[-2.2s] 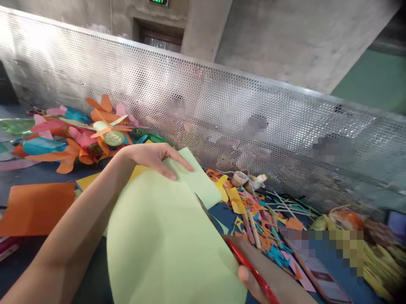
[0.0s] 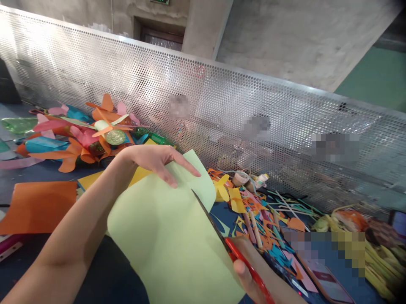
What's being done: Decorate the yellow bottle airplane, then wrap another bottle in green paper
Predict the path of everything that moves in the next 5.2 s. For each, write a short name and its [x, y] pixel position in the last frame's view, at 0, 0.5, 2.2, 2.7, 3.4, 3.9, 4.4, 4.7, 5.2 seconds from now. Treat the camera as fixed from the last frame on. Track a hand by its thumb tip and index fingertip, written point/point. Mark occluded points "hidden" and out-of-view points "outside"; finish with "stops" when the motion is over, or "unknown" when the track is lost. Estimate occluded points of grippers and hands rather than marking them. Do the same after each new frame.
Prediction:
large light green paper sheet: [173, 241] [175, 241] [178, 245] [178, 245] [179, 247] [185, 250] stops
left hand: [176, 189]/[199, 176] [180, 197]/[210, 176] [186, 209]/[217, 186] [184, 209]/[217, 186] [190, 208]/[222, 186] [195, 216]/[228, 192] [194, 223]/[229, 195] [195, 220]/[229, 194] [196, 219]/[231, 191]
right hand: [235, 268]/[221, 266] [232, 275]/[215, 262] [234, 274]/[223, 276] [231, 276]/[227, 273] [241, 274]/[206, 254] [235, 272]/[206, 245] [233, 272]/[206, 259] [242, 269]/[217, 269] [235, 266]/[223, 272]

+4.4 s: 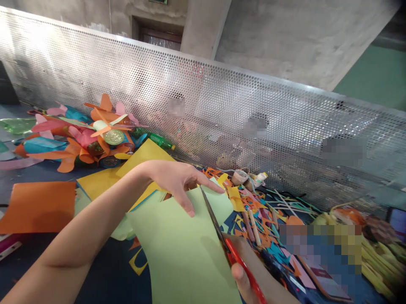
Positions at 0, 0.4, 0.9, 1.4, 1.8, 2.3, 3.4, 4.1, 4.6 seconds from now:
red and yellow scissors: [227, 241] [228, 242] [227, 241] [227, 241] [227, 241] hidden [236, 216] [241, 213] [241, 213]
large light green paper sheet: [182, 249] [182, 249] [181, 249] [181, 252] [181, 252] [165, 239] hidden [138, 165] [138, 165]
light green paper strip: hidden hidden hidden hidden hidden [203, 203] hidden [190, 145] [198, 257]
left hand: [191, 221]/[226, 194] [193, 219]/[227, 193] [193, 217]/[228, 189] [196, 220]/[229, 193] [195, 220]/[230, 194] [176, 189]/[199, 178] unknown
right hand: [230, 269]/[204, 257] [238, 266]/[215, 267] [232, 263]/[221, 269] [232, 263]/[230, 268] [231, 263]/[223, 268] unknown

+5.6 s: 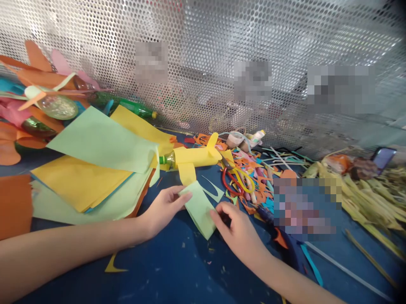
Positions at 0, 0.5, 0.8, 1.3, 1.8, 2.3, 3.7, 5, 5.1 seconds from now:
light green paper strip: [200, 209] [203, 213] [205, 217] [206, 218] [202, 219] [202, 202] [203, 200] [206, 207] [206, 214]
left hand: [194, 192]/[200, 192] [196, 197]/[204, 196] [197, 200]/[206, 199] [198, 199]/[206, 201] [198, 201]/[200, 206] [191, 191]/[193, 192] [190, 190]/[195, 189] [192, 195]/[195, 199] [189, 193]/[194, 205]
right hand: [212, 210]/[219, 223] [213, 208]/[210, 205] [213, 210]/[215, 215] [214, 210]/[216, 217] [210, 216]/[211, 215] [212, 209]/[213, 207] [230, 197]/[224, 207] [234, 201]/[221, 207] [233, 202]/[221, 211]

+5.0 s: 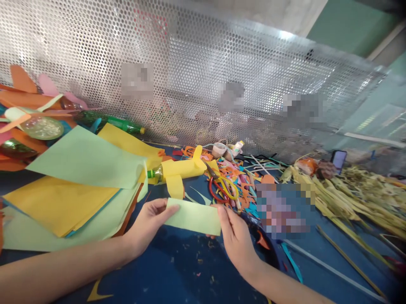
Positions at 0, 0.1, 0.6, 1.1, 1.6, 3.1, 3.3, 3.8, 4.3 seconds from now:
light green paper strip: [193, 217] [193, 224] [181, 249] [178, 256] [172, 262] [176, 264] [176, 255] [185, 242] [177, 239]
left hand: [178, 206]/[182, 210] [176, 205]/[181, 216] [193, 231]/[191, 235] [192, 225]/[190, 230] [189, 219]/[189, 220] [188, 216]/[187, 221] [186, 208]/[185, 215] [188, 216]/[191, 223] [184, 217]/[191, 198]
right hand: [217, 208]/[207, 215] [216, 209]/[207, 220] [202, 218]/[205, 235] [201, 220]/[204, 238] [196, 229]/[201, 244] [200, 227]/[204, 238] [200, 224]/[203, 235] [197, 223]/[190, 222] [205, 217]/[203, 206]

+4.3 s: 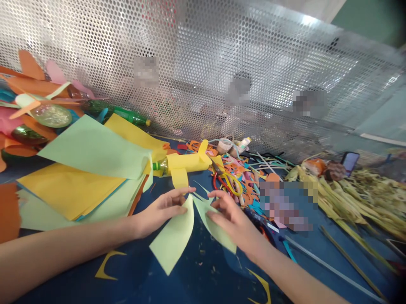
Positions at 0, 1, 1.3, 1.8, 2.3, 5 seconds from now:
red and yellow scissors: [226, 182] [221, 178] [233, 178] [247, 199] [231, 218] hidden
light green paper strip: [181, 230] [180, 246] [185, 243] [182, 223] [173, 184] [159, 226]
left hand: [188, 210]/[196, 191] [192, 238]/[208, 209] [192, 237]/[207, 208] [195, 212]/[205, 176] [176, 182]/[185, 150] [172, 221]/[194, 178]
right hand: [209, 211]/[207, 200] [222, 182]/[228, 186] [229, 173]/[234, 182] [267, 197]/[230, 208] [228, 215]/[221, 236] unknown

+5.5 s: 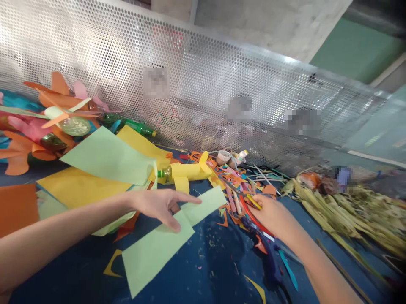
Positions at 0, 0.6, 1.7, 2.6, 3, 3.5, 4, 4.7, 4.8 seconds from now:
red and yellow scissors: [250, 208] [230, 194] stops
light green paper strip: [157, 251] [168, 262] [172, 261] [193, 233] [193, 233] [191, 232] stops
small light green paper offcut: [206, 205] [212, 221] [226, 176] stops
left hand: [181, 236]/[201, 202] [194, 248]/[207, 221] [195, 239]/[200, 221] [183, 242]/[179, 251] [181, 236]/[183, 241] [163, 240]/[176, 247] [160, 243]/[171, 251] [175, 246]/[182, 250] [179, 249]/[183, 255]
right hand: [245, 203]/[249, 208] [227, 189]/[232, 194] [209, 237]/[201, 222] [205, 240]/[204, 241] [203, 234]/[204, 231] stops

